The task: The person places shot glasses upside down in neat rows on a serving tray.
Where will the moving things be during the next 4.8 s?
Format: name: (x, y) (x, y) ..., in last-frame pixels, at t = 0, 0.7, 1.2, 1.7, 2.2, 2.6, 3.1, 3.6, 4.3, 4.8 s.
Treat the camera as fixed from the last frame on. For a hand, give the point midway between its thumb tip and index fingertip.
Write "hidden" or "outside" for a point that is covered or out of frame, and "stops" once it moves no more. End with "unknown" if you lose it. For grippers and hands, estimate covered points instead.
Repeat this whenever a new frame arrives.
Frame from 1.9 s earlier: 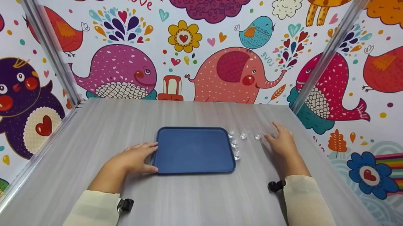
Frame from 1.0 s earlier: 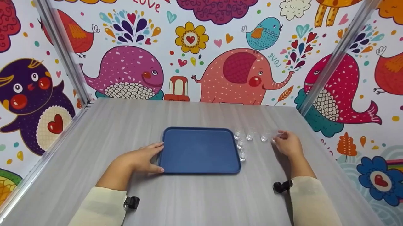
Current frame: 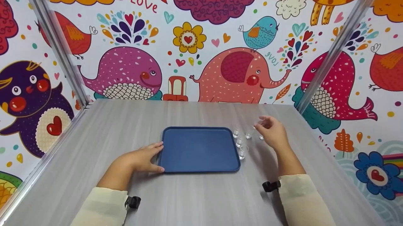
clear shot glass: (258, 124) (212, 127) (185, 134) (180, 141) (175, 150) (173, 157) (173, 162) stops
right hand: (256, 124) (209, 128) (182, 136) (177, 144) (175, 153) (171, 157) (170, 161) (191, 149) (233, 128) (259, 122)

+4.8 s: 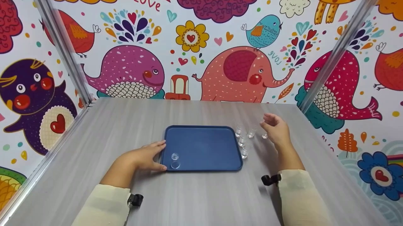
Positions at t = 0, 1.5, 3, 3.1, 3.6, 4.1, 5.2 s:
clear shot glass: (264, 134) (266, 133) (210, 129) (205, 130) (193, 135) (188, 137) (187, 160)
right hand: (261, 121) (266, 133) (208, 132) (203, 134) (191, 140) (187, 142) (185, 161)

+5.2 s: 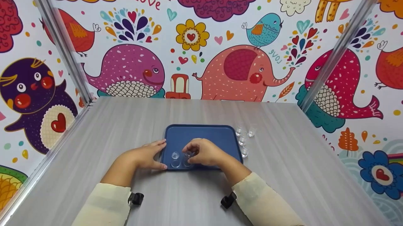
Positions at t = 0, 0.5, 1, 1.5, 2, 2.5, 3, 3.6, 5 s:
clear shot glass: (252, 132) (252, 132) (252, 132) (252, 132) (252, 132) (252, 132) (253, 131) (253, 129) (210, 132)
right hand: (185, 160) (186, 155) (199, 144) (226, 123) (248, 118) (254, 126) (251, 134) (251, 131) (208, 137)

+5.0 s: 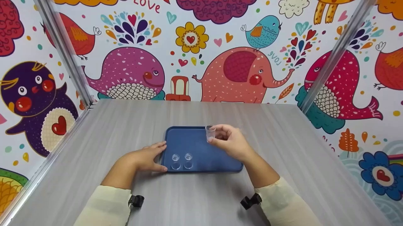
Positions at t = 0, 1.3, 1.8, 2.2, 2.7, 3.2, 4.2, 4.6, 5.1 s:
clear shot glass: (210, 134) (201, 145) (198, 158) stops
right hand: (208, 139) (197, 147) (196, 158) (196, 160) (205, 151) (231, 143) (245, 155) (245, 157) (243, 153)

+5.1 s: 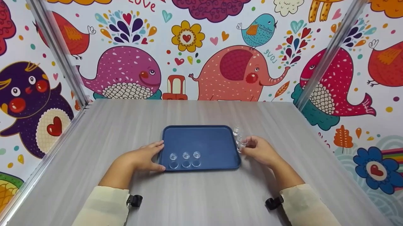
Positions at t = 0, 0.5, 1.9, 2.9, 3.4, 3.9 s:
clear shot glass: (241, 146) (227, 142) (207, 156) stops
right hand: (241, 151) (229, 148) (205, 155) (232, 133) (242, 134) (239, 143)

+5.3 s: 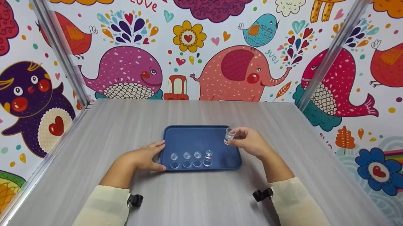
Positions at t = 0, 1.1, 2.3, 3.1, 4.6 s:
clear shot glass: (229, 136) (219, 142) (220, 156) stops
right hand: (227, 142) (220, 143) (218, 156) (238, 123) (237, 134)

